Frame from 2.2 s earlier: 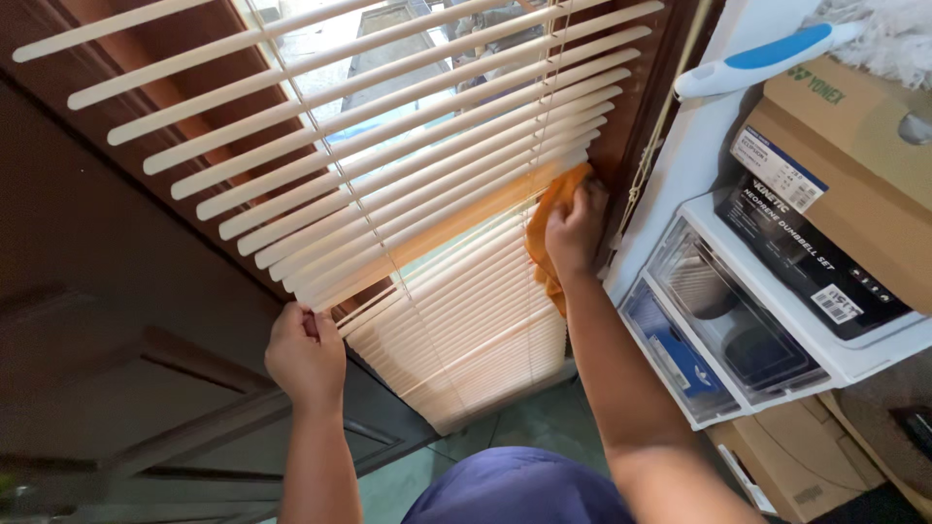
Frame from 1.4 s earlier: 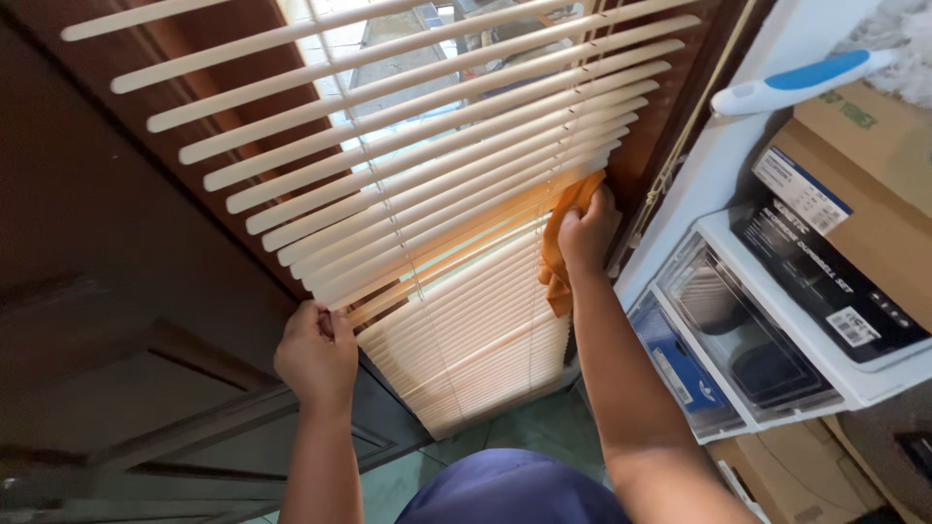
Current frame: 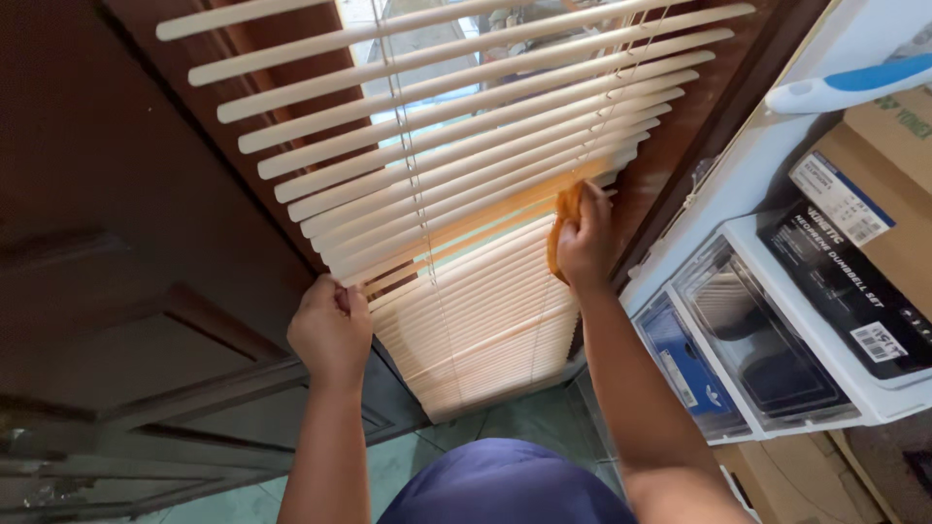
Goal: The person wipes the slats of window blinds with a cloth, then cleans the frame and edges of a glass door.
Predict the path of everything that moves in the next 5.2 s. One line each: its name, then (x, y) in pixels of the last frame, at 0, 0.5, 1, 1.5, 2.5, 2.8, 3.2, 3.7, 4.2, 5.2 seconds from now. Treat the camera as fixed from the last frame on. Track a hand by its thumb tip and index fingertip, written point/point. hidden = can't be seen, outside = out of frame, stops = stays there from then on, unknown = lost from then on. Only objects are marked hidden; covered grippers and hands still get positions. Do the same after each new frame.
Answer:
orange cleaning cloth: (562, 226) (568, 241) (549, 231) (471, 274) (438, 295) (439, 304) (415, 302) (356, 337) (388, 313) (428, 351)
cream slatted window blinds: (469, 196) (477, 214) (470, 213) (471, 210) (463, 224) (465, 228) (452, 235) (458, 232) (453, 224) (477, 236)
left hand: (356, 284)/(348, 294) (354, 288)/(350, 291) (356, 289)/(350, 290) (356, 287)/(349, 299) (351, 289)/(346, 296) (348, 296)/(344, 294) (343, 301)/(343, 300) (336, 304)/(342, 307) (337, 309)/(344, 314) (361, 281)/(368, 287)
right hand: (576, 223)/(580, 192) (580, 240)/(579, 210) (562, 225)/(561, 202) (480, 268)/(464, 247) (454, 299)/(441, 260) (446, 311)/(439, 284) (426, 314)/(419, 279) (380, 345)/(367, 304) (405, 323)/(395, 286) (436, 357)/(429, 323)

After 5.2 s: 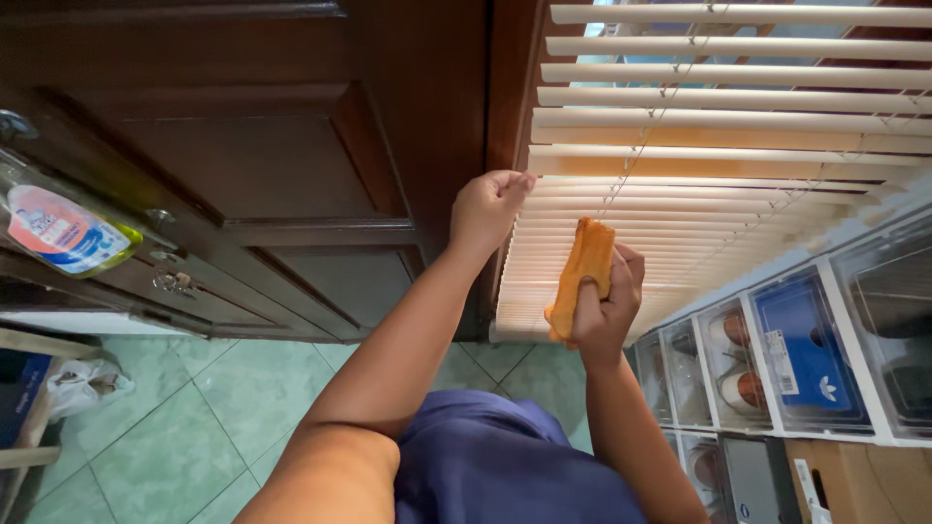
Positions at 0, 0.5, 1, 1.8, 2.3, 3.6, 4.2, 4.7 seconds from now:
orange cleaning cloth: (584, 272) (581, 243) (551, 274) (640, 279) (725, 241) (784, 259) (826, 285) (866, 273)
cream slatted window blinds: (677, 167) (681, 174) (670, 167) (699, 174) (725, 164) (759, 177) (747, 183) (778, 172)
left hand: (531, 180)/(528, 190) (538, 219)/(532, 222) (518, 219)/(515, 222) (525, 207)/(521, 210) (557, 203)/(556, 202) (582, 222)/(568, 209) (556, 215)/(553, 194) (579, 215)/(575, 204)
right hand: (590, 281)/(596, 244) (594, 260)/(605, 223) (560, 260)/(560, 220) (647, 289)/(650, 259) (730, 243)/(752, 217) (802, 256)/(816, 216) (838, 288)/(857, 252) (881, 279)/(911, 248)

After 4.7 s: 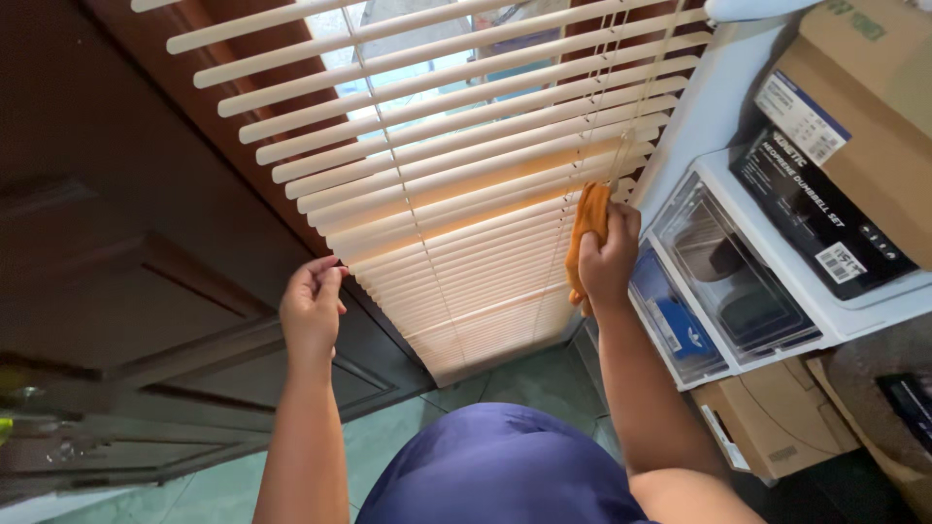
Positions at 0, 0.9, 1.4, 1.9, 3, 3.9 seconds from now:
orange cleaning cloth: (587, 233) (601, 234) (604, 213) (623, 218) (574, 210) (584, 241)
left hand: (336, 270)/(336, 261) (359, 249)/(365, 251) (361, 248)/(365, 246) (382, 257)/(366, 255) (368, 256)/(354, 272) (370, 266)/(353, 262)
right hand: (597, 233)/(604, 204) (619, 208)/(619, 177) (612, 215)/(615, 186) (635, 214)/(643, 183) (593, 222)/(588, 195) (596, 245)/(597, 214)

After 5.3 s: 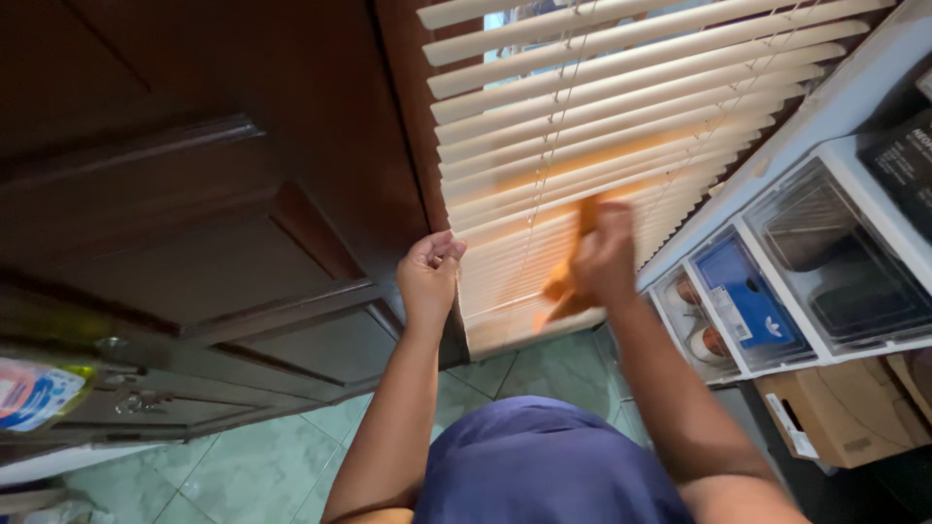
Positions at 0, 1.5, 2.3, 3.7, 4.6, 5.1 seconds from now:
orange cleaning cloth: (577, 259) (481, 277) (496, 307) (529, 276) (600, 258) (674, 195)
cream slatted window blinds: (590, 160) (572, 162) (572, 166) (591, 164) (605, 156) (611, 148)
left hand: (462, 245)/(453, 237) (459, 244)/(456, 236) (434, 247)/(429, 234) (471, 255)/(464, 256) (476, 232)/(472, 233) (485, 233)/(478, 234)
right hand: (593, 231)/(593, 212) (502, 275)/(488, 244) (513, 297)/(500, 270) (544, 255)/(535, 225) (613, 262)/(605, 229) (673, 199)/(678, 183)

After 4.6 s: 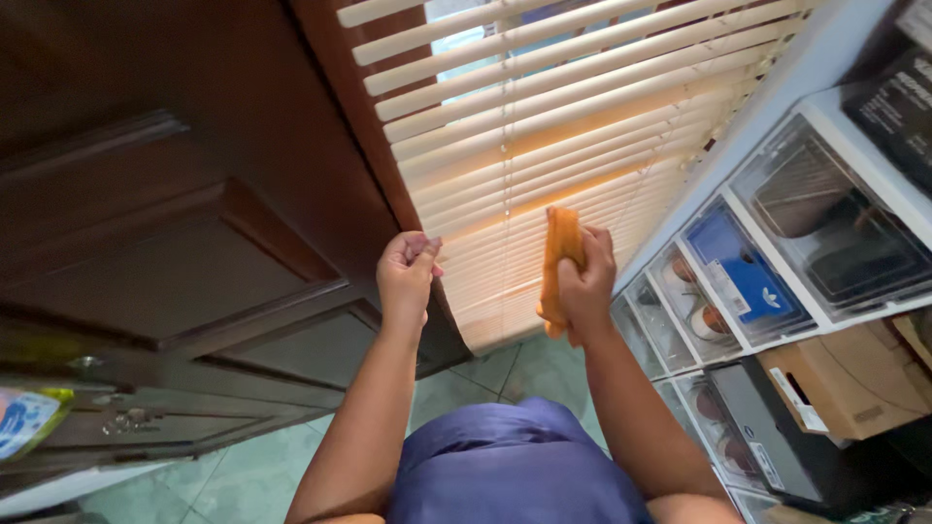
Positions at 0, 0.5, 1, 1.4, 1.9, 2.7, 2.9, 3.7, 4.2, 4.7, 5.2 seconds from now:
orange cleaning cloth: (559, 262) (636, 197) (605, 233) (655, 223) (642, 217) (582, 269) (522, 288) (457, 319) (475, 297) (447, 308) (540, 271)
cream slatted window blinds: (561, 160) (569, 151) (562, 140) (562, 139) (540, 153) (554, 181) (544, 188) (530, 194) (521, 189) (537, 191) (556, 198)
left hand: (436, 239)/(433, 240) (446, 239)/(440, 241) (454, 236)/(449, 240) (449, 245)/(441, 241) (434, 252)/(423, 250) (428, 265)/(421, 269) (433, 268)/(428, 270) (433, 279)/(429, 278) (424, 282)/(421, 282) (431, 284)/(427, 282) (437, 280)/(433, 272)
right hand: (571, 265)/(563, 233) (635, 201)/(639, 185) (580, 217)/(583, 194) (667, 218)/(673, 189) (663, 197)/(665, 176) (598, 267)/(585, 244) (533, 283)/(519, 260) (475, 308)/(461, 285) (475, 285)/(469, 267) (465, 305)/(455, 285) (546, 284)/(544, 262)

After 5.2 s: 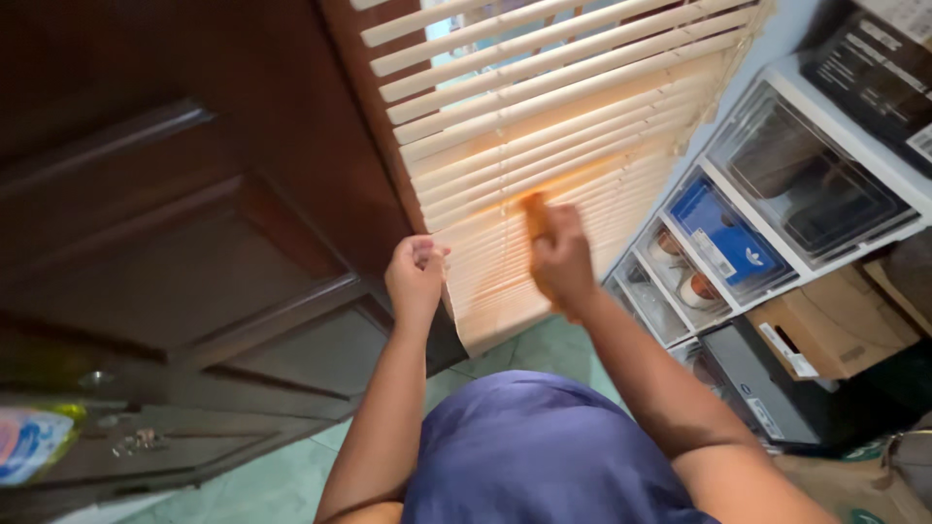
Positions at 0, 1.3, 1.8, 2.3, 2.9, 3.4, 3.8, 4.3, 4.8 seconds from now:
orange cleaning cloth: (537, 227) (676, 168) (650, 167) (669, 172) (550, 262) (506, 289) (506, 274) (541, 262) (567, 220)
cream slatted window blinds: (546, 153) (549, 109) (533, 119) (523, 136) (559, 149) (560, 148) (552, 143) (542, 148) (527, 150)
left hand: (436, 248)/(432, 241) (449, 228)/(441, 230) (443, 228)/(437, 235) (429, 244)/(418, 243) (456, 260)/(446, 255) (460, 258)/(456, 253) (453, 261)/(449, 259) (442, 260)/(439, 256) (437, 251)/(436, 250)
right hand: (545, 240)/(541, 218) (685, 167)/(685, 135) (663, 170)/(660, 143) (686, 152)/(687, 120) (563, 257)/(546, 236) (513, 277)/(500, 256) (502, 257)/(497, 253) (545, 259)/(541, 238) (566, 202)/(569, 182)

